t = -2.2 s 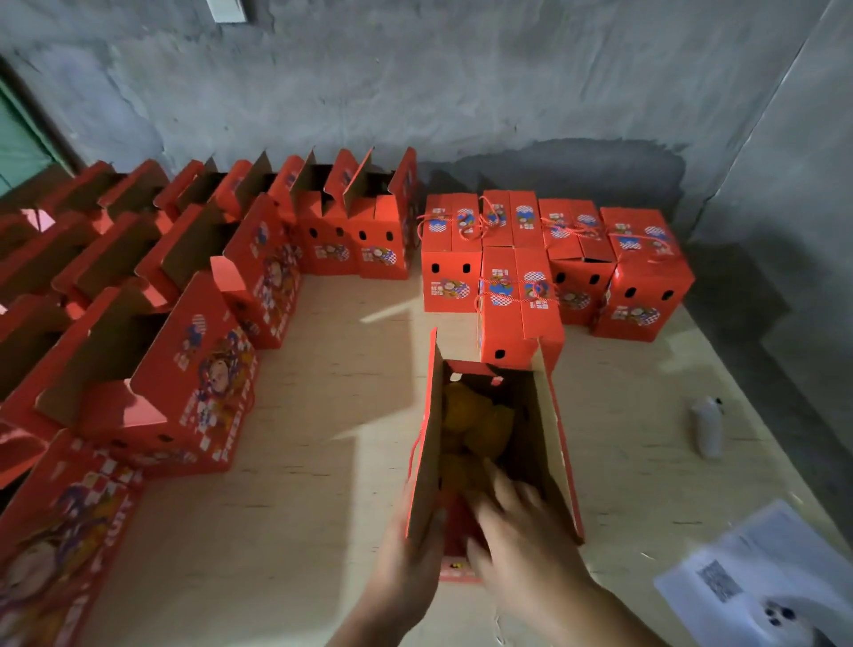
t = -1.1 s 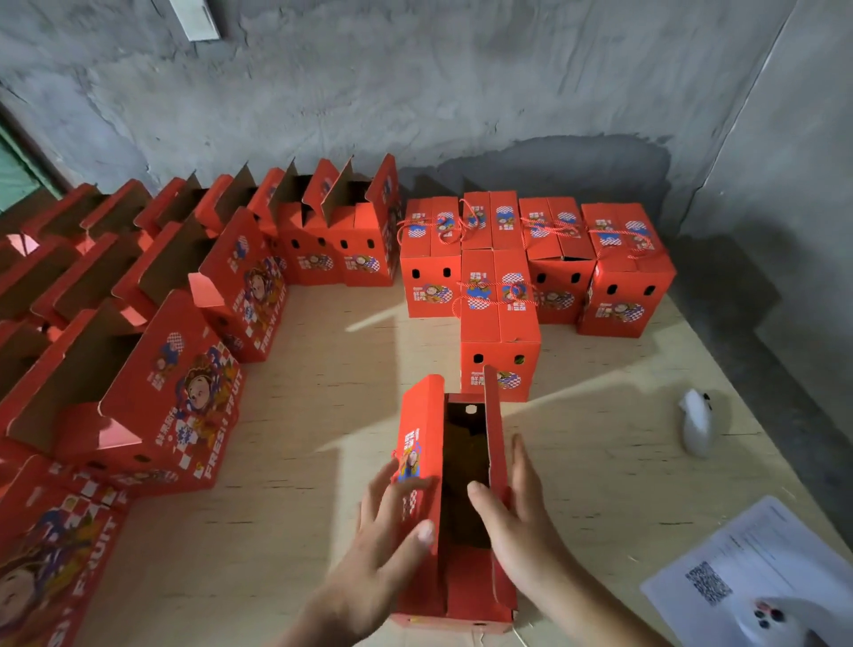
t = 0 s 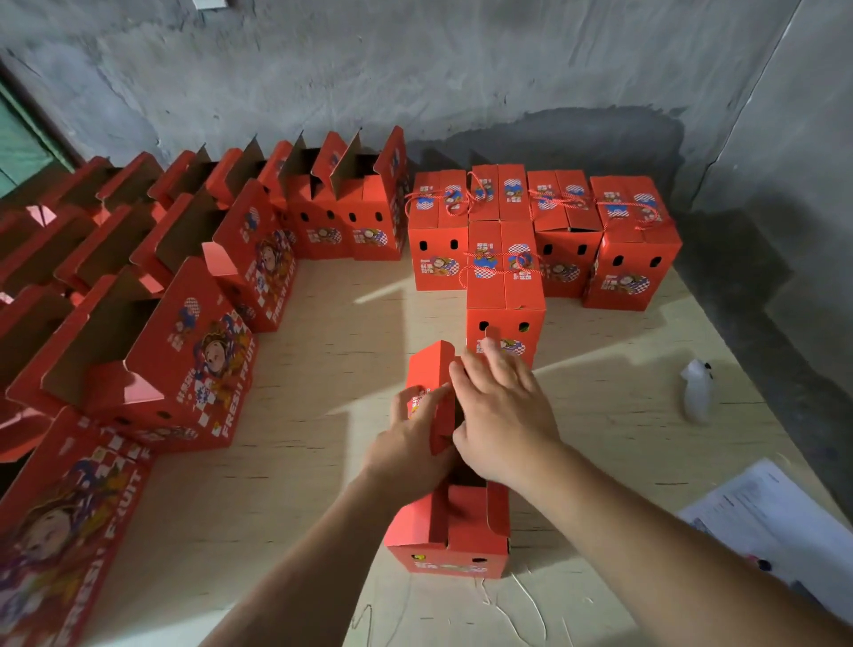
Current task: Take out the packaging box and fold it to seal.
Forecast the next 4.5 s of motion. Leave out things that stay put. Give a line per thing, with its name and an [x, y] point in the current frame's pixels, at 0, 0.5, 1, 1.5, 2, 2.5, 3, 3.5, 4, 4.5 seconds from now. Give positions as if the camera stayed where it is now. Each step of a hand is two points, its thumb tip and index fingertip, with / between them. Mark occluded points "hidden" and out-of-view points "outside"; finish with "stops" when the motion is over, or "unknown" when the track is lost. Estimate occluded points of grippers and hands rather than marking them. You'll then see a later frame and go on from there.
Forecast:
left hand: [459, 439]/[445, 382] [442, 424]/[429, 371] [478, 482]/[443, 396] [461, 439]/[442, 396] [448, 406]/[438, 358] [448, 416]/[448, 367] [452, 417]/[447, 367] [436, 433]/[447, 405] [449, 435]/[450, 405] [472, 463]/[449, 429]
right hand: [460, 414]/[456, 352] [472, 413]/[478, 410] [465, 401]/[474, 400] [462, 406]/[488, 374] [472, 389]/[489, 342] [461, 399]/[470, 348] [460, 394]/[475, 342] [459, 384]/[474, 346] [449, 385]/[463, 348] [453, 403]/[470, 369]

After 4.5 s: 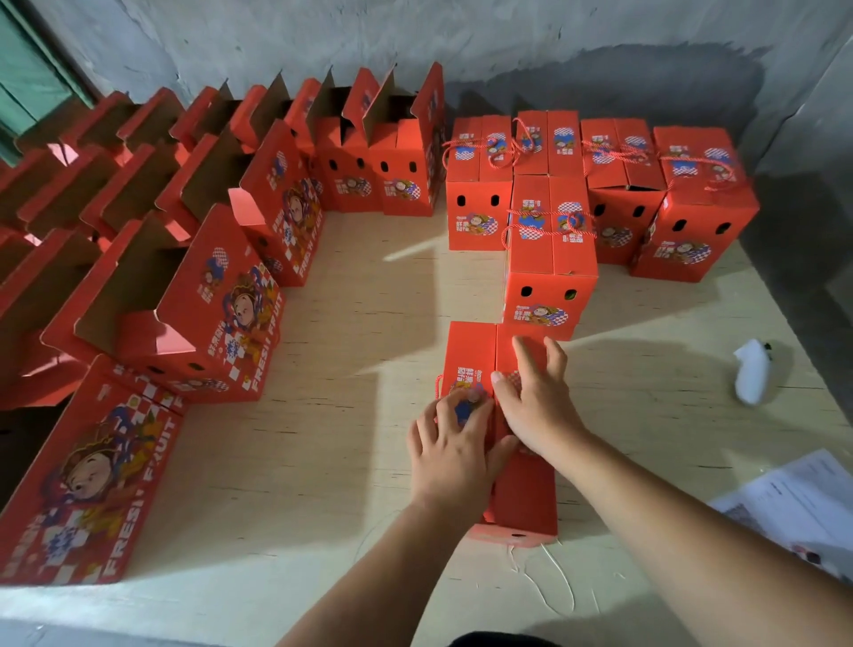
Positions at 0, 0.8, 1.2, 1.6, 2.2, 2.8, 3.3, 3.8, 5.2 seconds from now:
left hand: [519, 439]/[490, 400] [473, 492]/[490, 454] [496, 509]/[482, 447] [495, 510]/[494, 452] [507, 468]/[510, 431] [472, 486]/[469, 448] [474, 502]/[468, 456] [478, 508]/[469, 458] [485, 440]/[483, 376]
right hand: [495, 373]/[514, 338] [474, 486]/[508, 397] [488, 471]/[500, 400] [488, 468]/[505, 404] [503, 439]/[508, 399] [478, 494]/[499, 408] [496, 504]/[496, 438] [484, 503]/[489, 446] [504, 446]/[519, 381]

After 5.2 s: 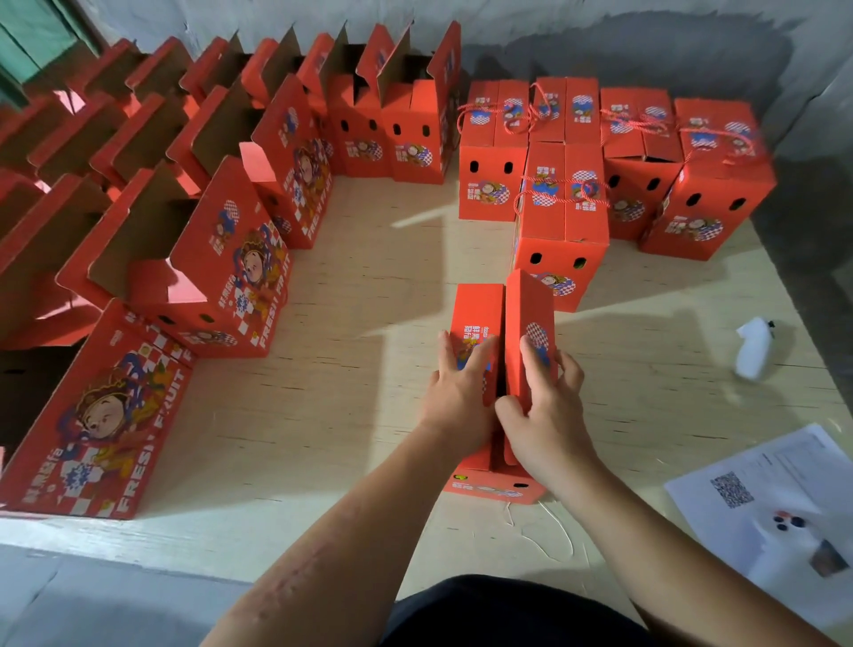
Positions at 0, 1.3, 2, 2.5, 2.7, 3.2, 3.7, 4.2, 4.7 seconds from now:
red cardboard fruit gift box: [500, 387] [496, 393] [500, 397] [499, 393] [496, 392] [490, 392] [494, 395] [500, 387] [606, 381]
left hand: [489, 395]/[490, 334] [492, 395]/[496, 355] [514, 390]/[497, 366] [505, 406]/[435, 343] [505, 420]/[439, 358] [437, 392]/[456, 411] [523, 282]/[529, 338] [423, 246]/[439, 267] [604, 397]/[576, 350]
right hand: [508, 399]/[526, 338] [510, 291]/[517, 278] [499, 300]/[509, 274] [504, 371]/[548, 316] [496, 397]/[548, 343] [540, 399]/[528, 428] [495, 345]/[491, 326] [514, 250]/[518, 214] [702, 223]/[683, 188]

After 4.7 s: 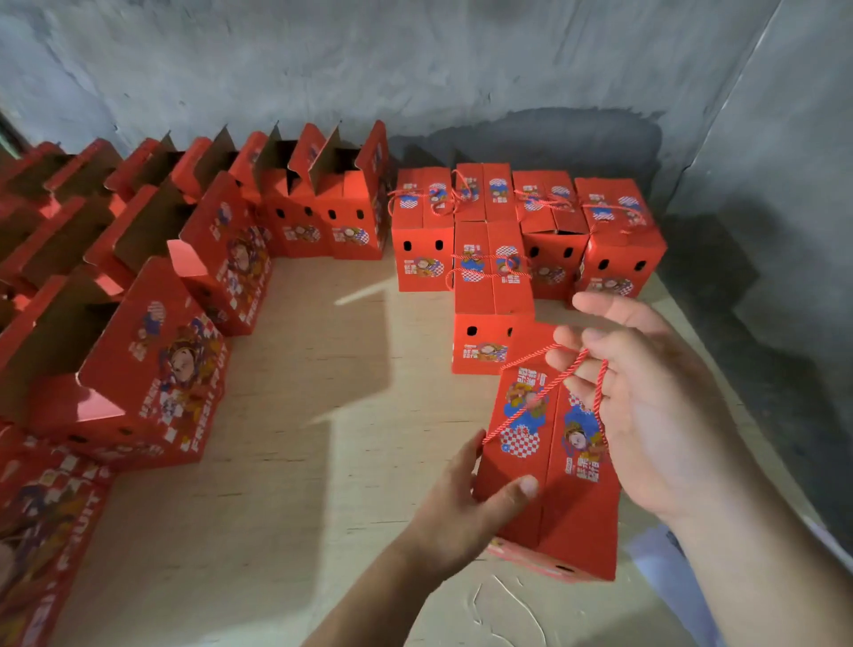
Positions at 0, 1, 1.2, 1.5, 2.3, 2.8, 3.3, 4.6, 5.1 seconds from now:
red cardboard fruit gift box: [553, 447] [582, 349] [571, 325] [564, 309] [579, 298] stops
red cardboard fruit gift box: [113, 371] [113, 371] [113, 371] [113, 371] [113, 371] [45, 355] [77, 368] [441, 469] [445, 467]
left hand: [541, 486]/[513, 432] [580, 382]/[576, 351] [558, 340]/[563, 324] [560, 319]/[559, 301] [357, 408]/[374, 385] [120, 409]/[82, 368] [149, 386]/[140, 430] [382, 497]/[357, 428] [452, 542]/[419, 424]
right hand: [585, 336]/[568, 298] [597, 361]/[632, 337] [581, 333]/[608, 311] [574, 311]/[595, 291] [378, 398]/[364, 364] [111, 389]/[111, 332] [211, 398]/[234, 343] [445, 412]/[440, 357] [455, 415]/[452, 415]

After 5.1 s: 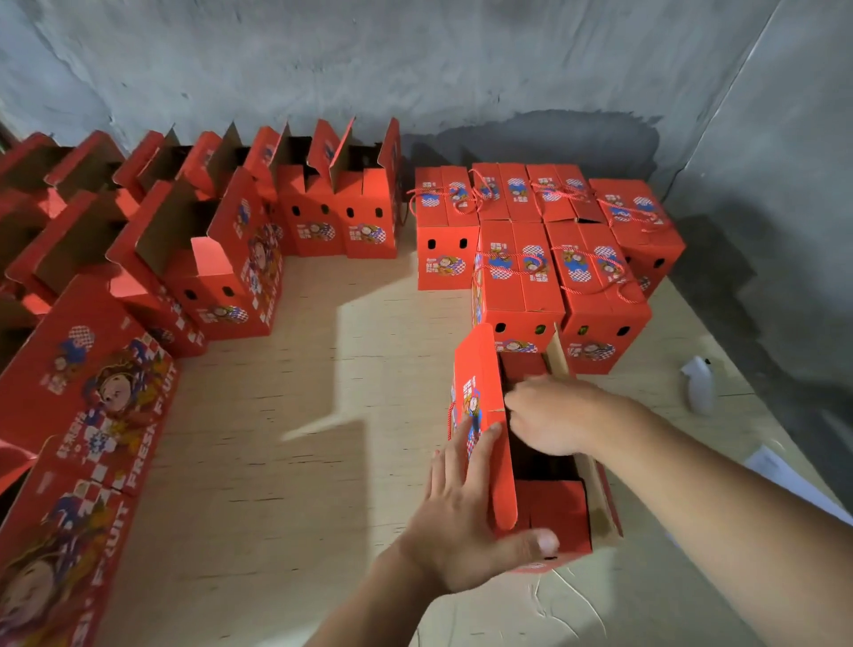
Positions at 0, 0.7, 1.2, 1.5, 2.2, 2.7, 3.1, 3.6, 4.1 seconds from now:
red cardboard fruit gift box: [528, 460] [504, 456] [501, 459] [500, 463] [506, 467] [511, 465] [520, 463] [518, 465] [518, 456]
left hand: [552, 533]/[495, 419] [527, 438]/[499, 401] [511, 423]/[496, 362] [486, 436]/[491, 366] [501, 403]/[496, 370] [496, 407]/[501, 383] [507, 418]/[503, 374] [538, 436]/[496, 378] [533, 475]/[504, 429]
right hand: [521, 410]/[512, 410] [520, 415]/[550, 371] [532, 412]/[551, 370] [506, 388]/[536, 362] [508, 382]/[527, 349] [507, 377]/[511, 342] [511, 365]/[523, 339] [506, 370]/[509, 334] [494, 381]/[504, 345]

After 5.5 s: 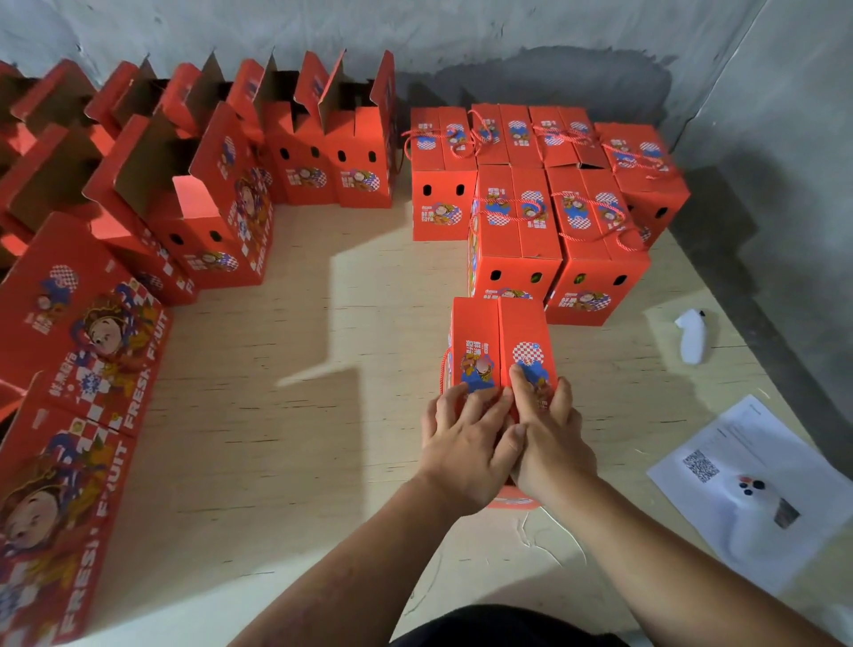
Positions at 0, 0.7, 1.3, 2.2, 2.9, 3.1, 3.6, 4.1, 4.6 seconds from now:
left hand: [516, 423]/[509, 386] [500, 438]/[501, 407] [506, 440]/[505, 401] [508, 407]/[504, 368] [500, 402]/[499, 392] [501, 391]/[501, 391] [503, 373]/[496, 399] [506, 381]/[495, 393] [527, 408]/[506, 386]
right hand: [500, 419]/[519, 360] [511, 415]/[525, 360] [513, 424]/[521, 366] [521, 412]/[523, 354] [511, 393]/[523, 353] [518, 392]/[534, 340] [508, 317]/[516, 284] [506, 321]/[508, 285] [501, 324]/[507, 287]

